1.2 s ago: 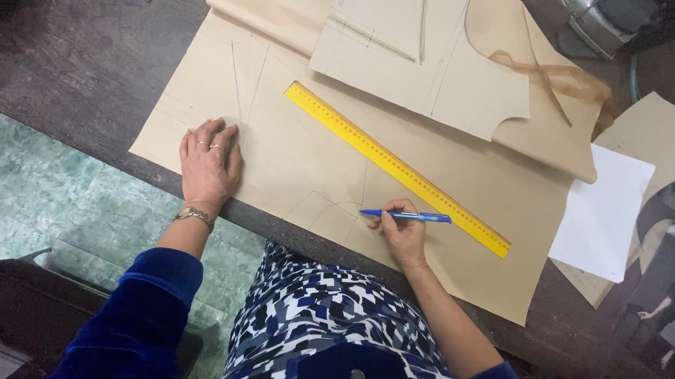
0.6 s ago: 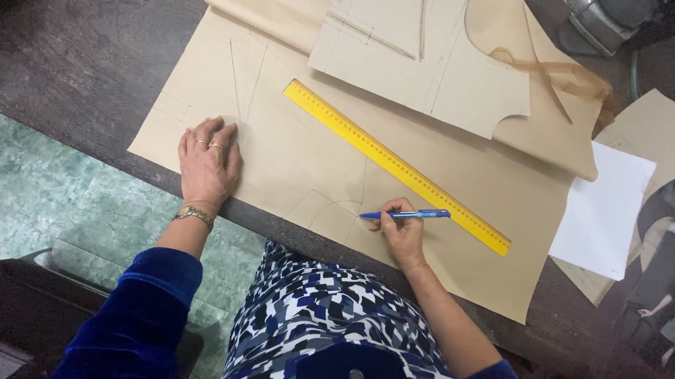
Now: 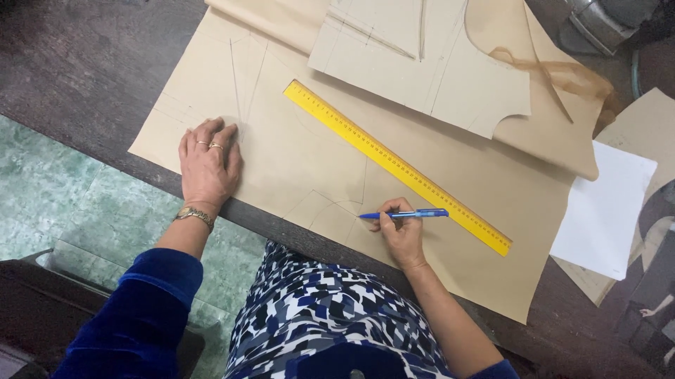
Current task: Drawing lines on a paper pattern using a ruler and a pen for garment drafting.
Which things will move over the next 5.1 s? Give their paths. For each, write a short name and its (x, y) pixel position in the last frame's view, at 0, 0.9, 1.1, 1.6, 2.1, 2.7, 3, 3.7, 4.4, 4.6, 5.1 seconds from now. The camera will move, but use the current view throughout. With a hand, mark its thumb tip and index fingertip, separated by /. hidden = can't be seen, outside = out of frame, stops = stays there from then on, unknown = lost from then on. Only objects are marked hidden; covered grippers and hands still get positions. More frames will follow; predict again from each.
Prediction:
blue pen: (404, 214) (401, 214) (401, 214) (402, 214) (406, 214) (402, 214) (404, 214) (404, 214) (403, 208) (400, 203) (399, 201)
right hand: (379, 211)/(379, 212) (376, 212)/(377, 212) (376, 212)/(377, 212) (376, 212)/(377, 213) (381, 209)/(379, 211) (377, 211)/(376, 212) (379, 212)/(377, 212) (383, 203)/(378, 197) (380, 210)/(378, 209) stops

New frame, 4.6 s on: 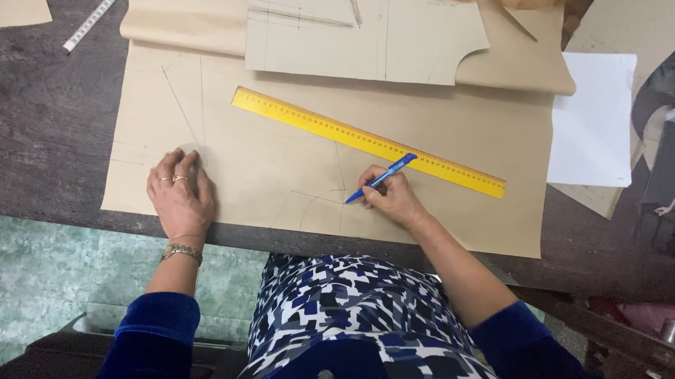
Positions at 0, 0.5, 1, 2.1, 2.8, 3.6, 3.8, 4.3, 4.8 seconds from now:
blue pen: (381, 179) (379, 178) (382, 175) (389, 175) (431, 179) (432, 177) (432, 177) (432, 180) (557, 156)
right hand: (360, 190)/(359, 189) (359, 190)/(357, 190) (362, 189)/(359, 190) (368, 188)/(367, 191) (415, 175)/(418, 156) (416, 176)/(418, 159) (416, 176)/(418, 161) (414, 176)/(418, 161) (570, 131)/(534, 132)

